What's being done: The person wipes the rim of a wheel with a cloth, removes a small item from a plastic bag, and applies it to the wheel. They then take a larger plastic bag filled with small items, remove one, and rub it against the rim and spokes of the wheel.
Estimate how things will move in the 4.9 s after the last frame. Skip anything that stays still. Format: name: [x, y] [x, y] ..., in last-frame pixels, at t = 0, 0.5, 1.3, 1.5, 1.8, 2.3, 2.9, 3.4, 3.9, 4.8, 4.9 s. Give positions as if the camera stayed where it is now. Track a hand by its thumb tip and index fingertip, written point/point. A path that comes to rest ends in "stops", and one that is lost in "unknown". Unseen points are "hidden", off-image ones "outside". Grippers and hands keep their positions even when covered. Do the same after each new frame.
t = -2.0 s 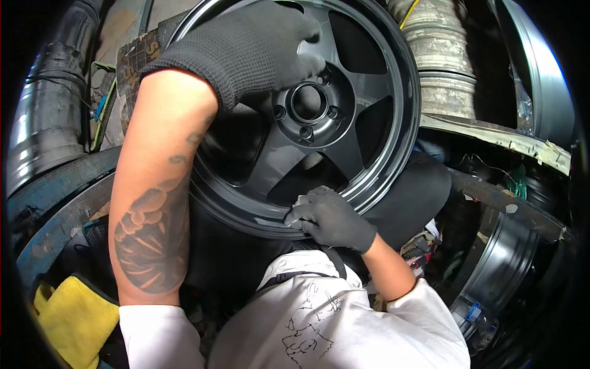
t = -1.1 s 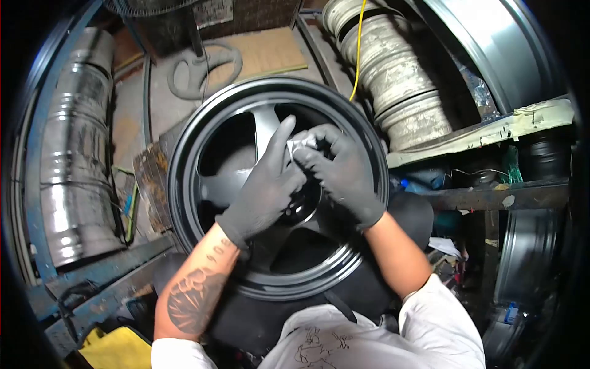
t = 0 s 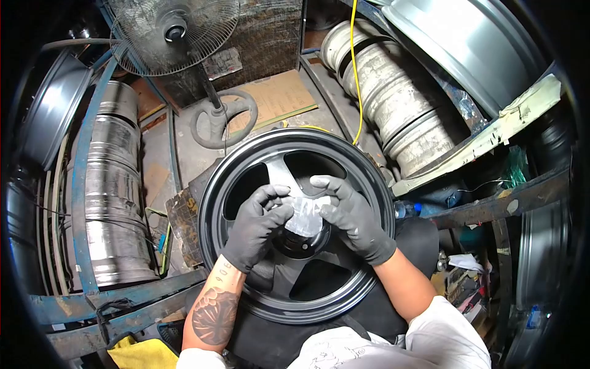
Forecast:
small folded gray and yellow sandpaper: [305, 214] [306, 232] [309, 235] [308, 235] [313, 241] [312, 235] [310, 220] [308, 210] [305, 214] [308, 217] [310, 214]
left hand: [289, 207]/[287, 192] [301, 217]/[312, 215] [301, 216]/[299, 212] [302, 219]/[299, 214] [305, 224]/[303, 216] [305, 226]/[300, 221] [304, 213]/[299, 210] [299, 210]/[296, 206] [297, 208]/[299, 211] [303, 209]/[300, 206] [303, 210]/[300, 205]
right hand: [322, 205]/[309, 189] [310, 217]/[313, 206] [313, 215]/[309, 207] [314, 219]/[308, 211] [315, 223]/[310, 213] [314, 220]/[310, 217] [310, 207]/[312, 205] [309, 207]/[307, 206] [309, 207]/[310, 205] [311, 211]/[307, 199] [312, 207]/[307, 196]

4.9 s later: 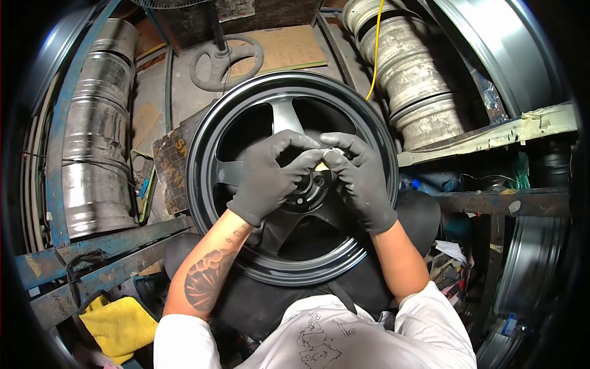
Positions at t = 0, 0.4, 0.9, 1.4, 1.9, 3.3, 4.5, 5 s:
small folded gray and yellow sandpaper: [323, 161] [328, 158] [331, 152] [342, 193] [322, 261] [307, 260] [317, 260] [311, 262]
left hand: [318, 154]/[314, 149] [320, 166]/[318, 159] [328, 166]/[322, 136] [334, 182]/[328, 182] [308, 168]/[298, 151] [293, 155]/[284, 140] [288, 165]/[278, 156] [292, 167]/[283, 157]
right hand: [326, 153]/[321, 142] [328, 155]/[325, 154] [336, 147]/[324, 145] [337, 190]/[338, 181] [324, 269]/[316, 266] [310, 272]/[310, 272] [317, 270]/[319, 268] [310, 271]/[313, 270]

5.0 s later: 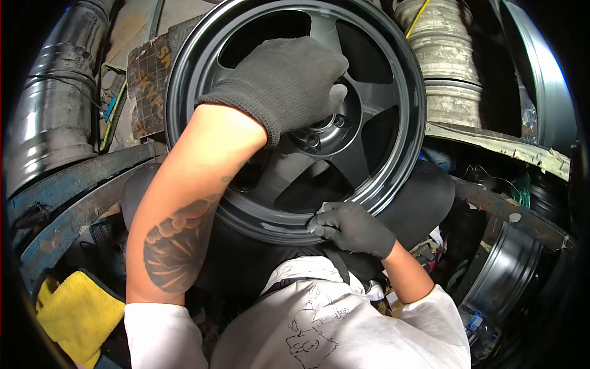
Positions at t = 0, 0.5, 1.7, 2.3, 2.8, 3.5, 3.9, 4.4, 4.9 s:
small folded gray and yellow sandpaper: [317, 220] [311, 216] [320, 217] [304, 218] [339, 207] [315, 216] [317, 217] [311, 217] [315, 220]
left hand: [339, 93]/[324, 78] [338, 87]/[325, 69] [329, 98]/[321, 79] [334, 108]/[324, 85] [338, 108]/[328, 83] [332, 108]/[321, 83] [326, 108]/[314, 88] [324, 110]/[312, 89] [312, 116]/[302, 99]
right hand: [316, 231]/[317, 229] [307, 230]/[311, 227] [319, 230]/[325, 231] [319, 232]/[311, 230] [340, 221]/[334, 216] [314, 232]/[314, 229] [316, 233]/[319, 230] [311, 232]/[314, 232] [300, 268]/[295, 262]

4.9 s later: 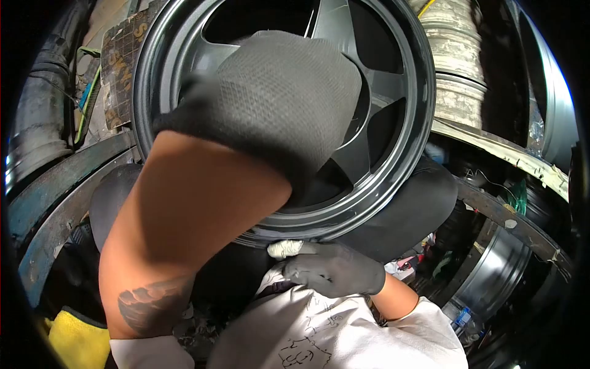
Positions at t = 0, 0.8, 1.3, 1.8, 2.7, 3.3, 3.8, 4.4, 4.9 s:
small folded gray and yellow sandpaper: [313, 224] [319, 228] [315, 222] [302, 224] [323, 215] [336, 212] [325, 220] [323, 223] [297, 226]
left hand: [322, 109]/[309, 86] [320, 111]/[309, 95] [320, 103]/[318, 94] [329, 102]/[325, 94] [328, 115]/[315, 95] [324, 120]/[310, 98] [326, 120]/[313, 102] [319, 126]/[305, 109] [334, 117]/[320, 98]
right hand: [298, 279]/[292, 272] [320, 236]/[314, 227] [313, 234]/[311, 228] [304, 235]/[301, 232] [326, 230]/[318, 228] [333, 216]/[330, 210] [326, 232]/[316, 226] [322, 232]/[312, 230] [298, 237]/[289, 234]

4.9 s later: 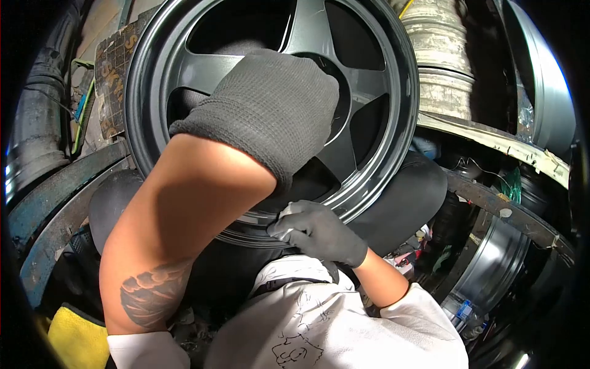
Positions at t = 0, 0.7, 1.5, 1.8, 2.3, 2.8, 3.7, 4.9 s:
small folded gray and yellow sandpaper: [285, 224] hidden hidden [318, 202] [369, 99] [390, 94] [299, 236] [274, 239]
left hand: [311, 116]/[298, 99] [307, 120]/[295, 101] [303, 122]/[293, 104] [363, 112]/[342, 101] [383, 90]/[378, 81] [375, 87]/[361, 78] [317, 102]/[306, 81] [307, 102]/[293, 84]
right hand: [286, 235]/[278, 232] [321, 255]/[316, 249] [282, 265]/[271, 252] [322, 205]/[301, 189] [368, 132]/[363, 104] [401, 115]/[381, 78] [304, 248]/[299, 230] [280, 246]/[278, 231]

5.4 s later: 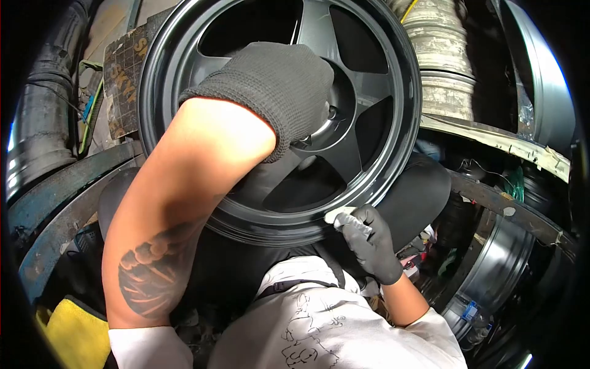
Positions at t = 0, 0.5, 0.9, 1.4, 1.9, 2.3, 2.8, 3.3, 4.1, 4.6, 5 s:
small folded gray and yellow sandpaper: [353, 224] [320, 220] [318, 222] [293, 232] [295, 230] [311, 229] [383, 212] [445, 151] [437, 170] [336, 220] [337, 223]
left hand: [313, 104]/[296, 89] [311, 102]/[294, 90] [309, 103]/[293, 90] [312, 102]/[299, 89] [302, 98]/[286, 81] [308, 93]/[292, 75] [329, 131]/[309, 113] [309, 260]/[300, 235] [324, 236]/[324, 237] [302, 242]/[298, 243] [318, 282]/[307, 284]
right hand: [342, 226]/[345, 226] [319, 232]/[322, 223] [318, 239]/[315, 229] [299, 247]/[290, 234] [301, 243]/[291, 230] [314, 243]/[308, 228] [384, 227]/[378, 205] [454, 157]/[443, 142] [419, 165]/[430, 173] [341, 227]/[334, 222] [346, 239]/[332, 223]

